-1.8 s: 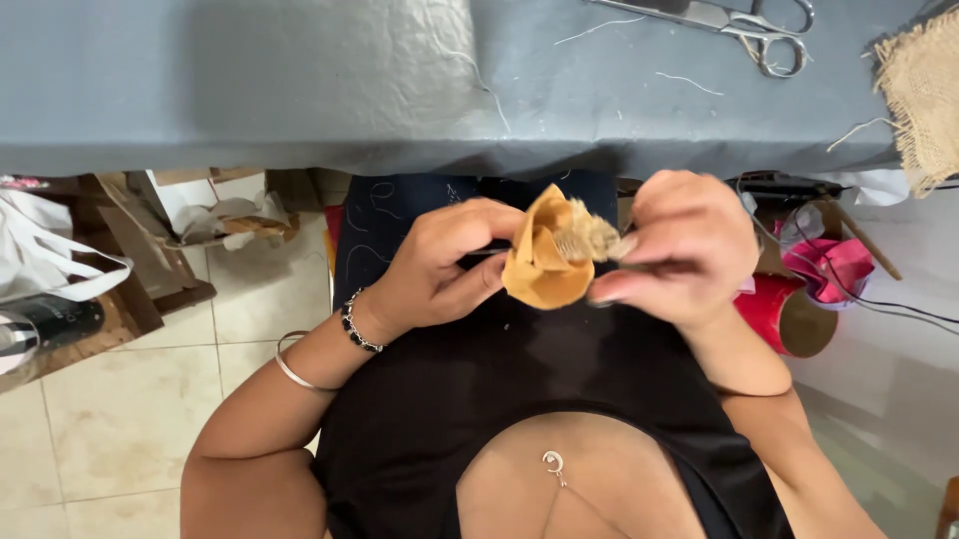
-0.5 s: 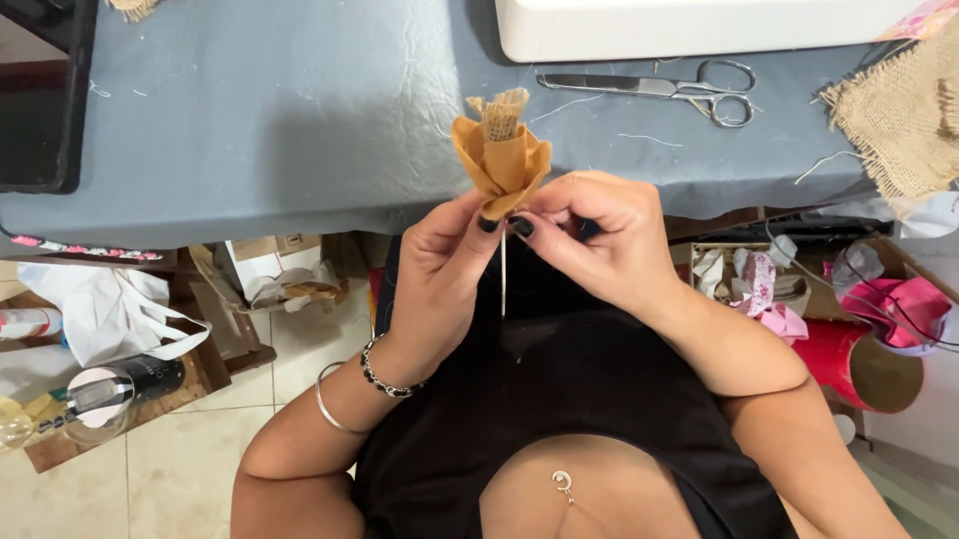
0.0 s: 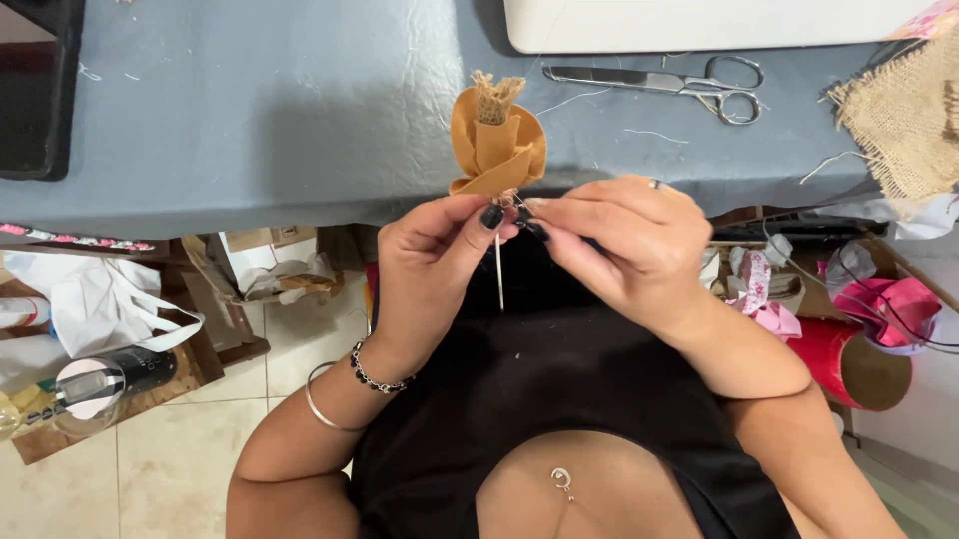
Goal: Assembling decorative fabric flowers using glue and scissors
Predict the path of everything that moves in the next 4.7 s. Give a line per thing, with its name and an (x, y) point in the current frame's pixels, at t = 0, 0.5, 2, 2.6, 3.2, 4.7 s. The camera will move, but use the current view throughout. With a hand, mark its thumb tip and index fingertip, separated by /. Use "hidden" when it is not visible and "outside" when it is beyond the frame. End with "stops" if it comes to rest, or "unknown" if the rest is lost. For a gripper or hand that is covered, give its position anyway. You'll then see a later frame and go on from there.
orange fabric flower on a wooden stick: (496, 165) (551, 68) outside outside outside outside
metal scissors: (674, 84) (692, 84) (647, 122) (655, 156) (690, 77) (655, 131)
left hand: (497, 212)/(496, 192) (488, 131)/(508, 110) (475, 51)/outside (473, 46)/outside (516, 59)/(486, 34) (427, 97)/(343, 37)
right hand: (543, 220)/(540, 214) (745, 113)/(726, 70) (688, 231)/(698, 174) (688, 250)/(715, 214) (661, 140)/(751, 82) (689, 212)/(713, 164)

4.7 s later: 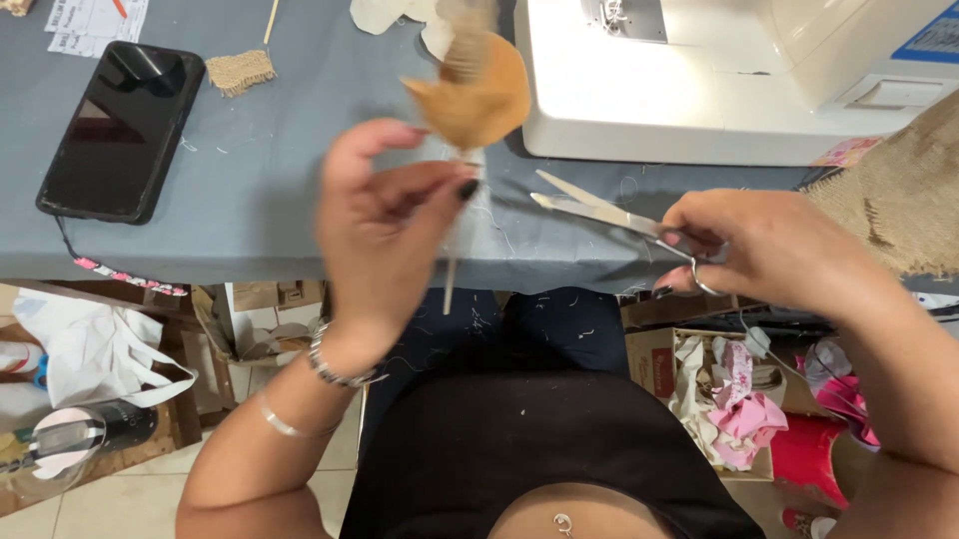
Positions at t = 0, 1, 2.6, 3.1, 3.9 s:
orange fabric flower on a wooden stick: (468, 112) (287, 133) (270, 141) stops
metal scissors: (637, 225) (600, 166) stops
gathered cream fabric petal strip: (402, 15) (402, 15) (389, 2) (498, 196) (556, 243)
left hand: (468, 186)/(415, 142) (237, 174)/(235, 118) outside/(256, 15) (530, 109)/(552, 95) (480, 214)/(483, 197)
right hand: (668, 292)/(685, 254) (432, 314)/(432, 317) (448, 281)/(433, 292) (534, 192)/(536, 148) (663, 228)/(648, 211)

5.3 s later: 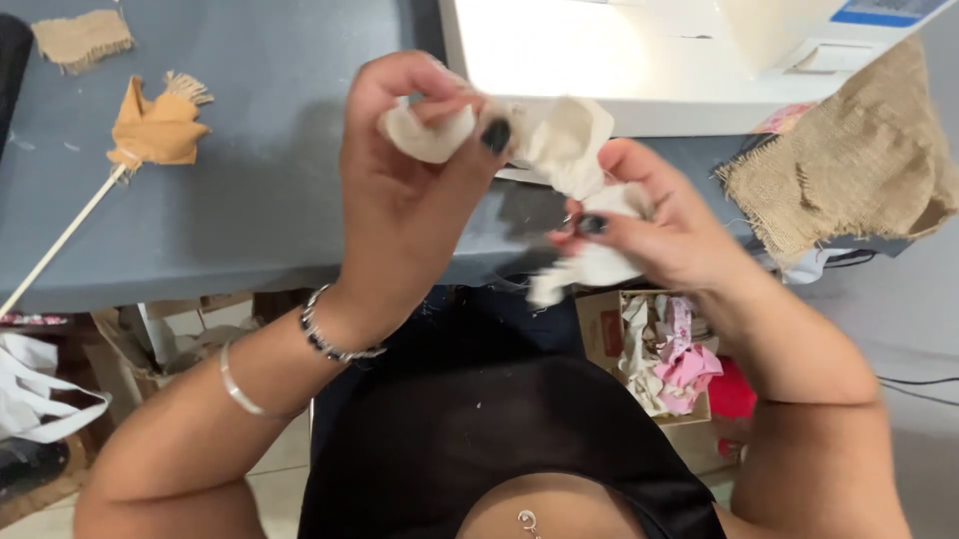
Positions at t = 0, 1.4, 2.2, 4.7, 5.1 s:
gathered cream fabric petal strip: (566, 157) (398, 163) (382, 160) (410, 169) (330, 217)
left hand: (503, 141)/(451, 101) (331, 208)/(315, 152) (244, 253)/(266, 225) (364, 249)/(341, 234) (316, 260)/(330, 271)
right hand: (587, 231)/(567, 181) (418, 183)/(373, 209) (397, 192)/(357, 218) unknown

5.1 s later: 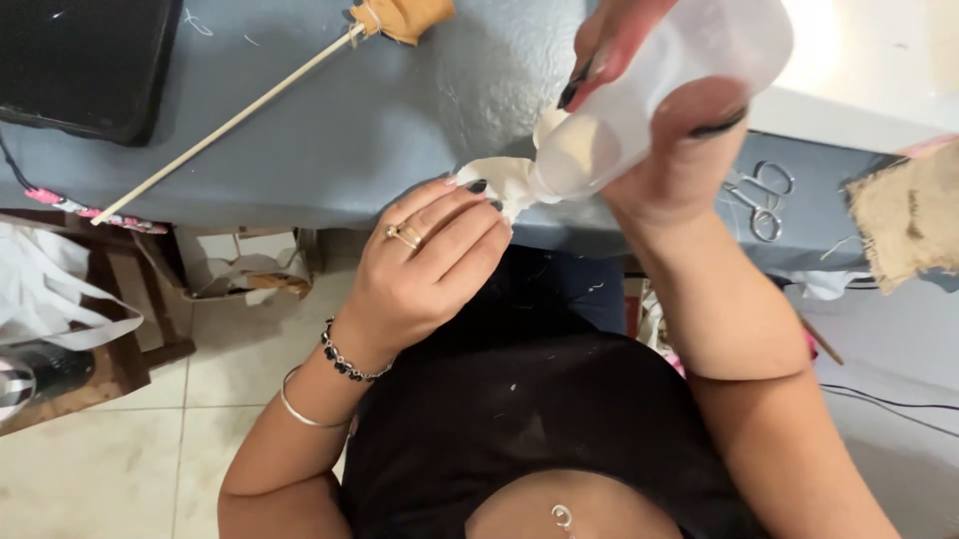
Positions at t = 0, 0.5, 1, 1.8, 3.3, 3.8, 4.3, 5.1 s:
gathered cream fabric petal strip: (517, 177) (517, 178) (576, 141) (512, 172) (595, 145) (608, 141) (605, 142) (498, 170)
translucent plastic glue bottle: (659, 93) (656, 103) (773, 105) (652, 99) hidden hidden outside (650, 94)
left hand: (495, 219)/(502, 233) (488, 228)/(501, 232) (486, 221)/(500, 218) (492, 219)/(504, 221) (497, 221)/(500, 218) (486, 216)/(499, 213) (485, 209)/(495, 216) (472, 209)/(488, 226)
right hand: (729, 105)/(601, 81) (690, 139)/(582, 122) outside (685, 124)/(684, 72) unknown

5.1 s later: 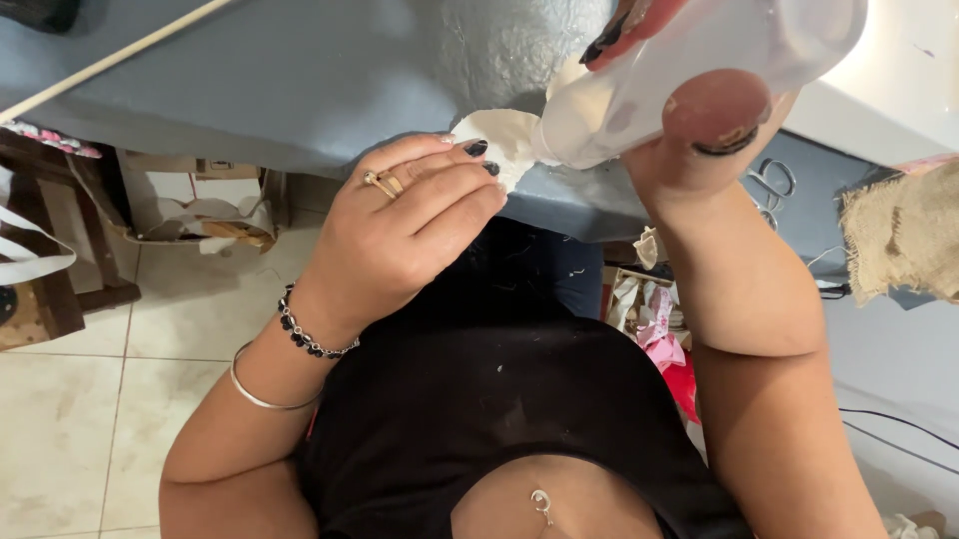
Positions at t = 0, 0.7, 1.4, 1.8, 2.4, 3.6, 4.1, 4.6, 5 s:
gathered cream fabric petal strip: (512, 138) (517, 136) (570, 109) (567, 107) (562, 108) (565, 106) (538, 128) (533, 131) (526, 136)
translucent plastic glue bottle: (697, 72) (701, 72) (703, 44) (757, 23) (752, 27) (757, 47) (712, 62) (721, 55) (691, 51)
left hand: (478, 177)/(493, 199) (478, 179)/(494, 199) (488, 179)/(495, 191) (493, 186)/(501, 192) (493, 184)/(499, 192) (496, 192)/(504, 198) (492, 185)/(504, 193) stops
right hand: (711, 108)/(703, 11) (740, 82)/(669, 43) outside outside outside (822, 23)/outside (725, 82)/(664, 58) (754, 75)/outside (705, 36)/outside

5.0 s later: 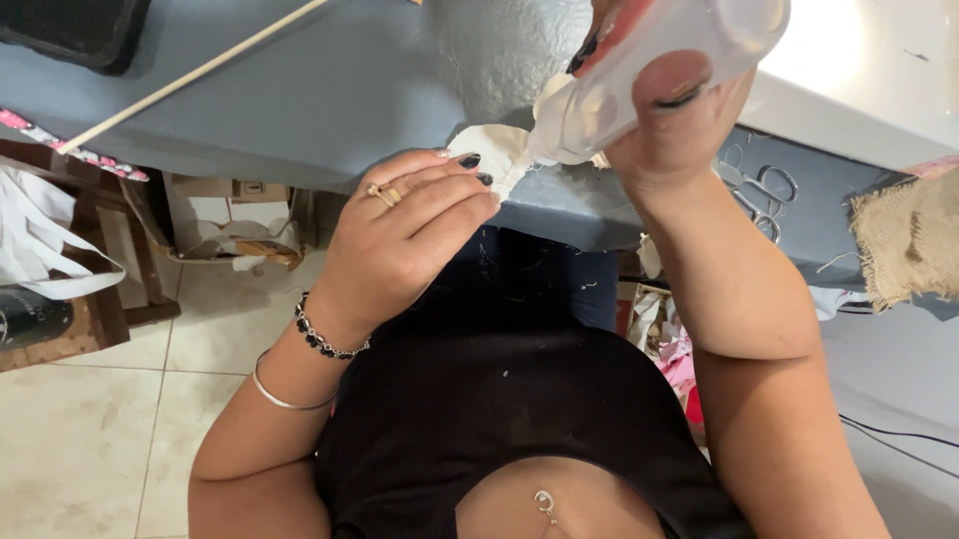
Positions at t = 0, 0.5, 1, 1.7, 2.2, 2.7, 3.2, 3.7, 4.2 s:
gathered cream fabric petal strip: (512, 150) (505, 147) (484, 149) (520, 139) (533, 150) (545, 153) (552, 157) (549, 143) (548, 160)
translucent plastic glue bottle: (659, 67) (645, 66) (611, 88) (657, 54) (644, 46) (622, 41) (633, 45) (701, 62) (660, 62)
left hand: (480, 189)/(489, 201) (480, 195)/(492, 201) (480, 196)/(485, 203) (455, 198)/(454, 213) (442, 194)/(444, 215) (478, 246)/(436, 184) (502, 290)/(467, 139) (511, 287)/(441, 142) (490, 262)/(474, 122)
right hand: (669, 53)/outside (660, 89)/(593, 58) (599, 134)/(558, 91) (678, 77)/(599, 51) (635, 67)/(578, 40) (552, 39)/(564, 55) (556, 50)/(572, 58) (688, 108)/(621, 76) (686, 114)/outside

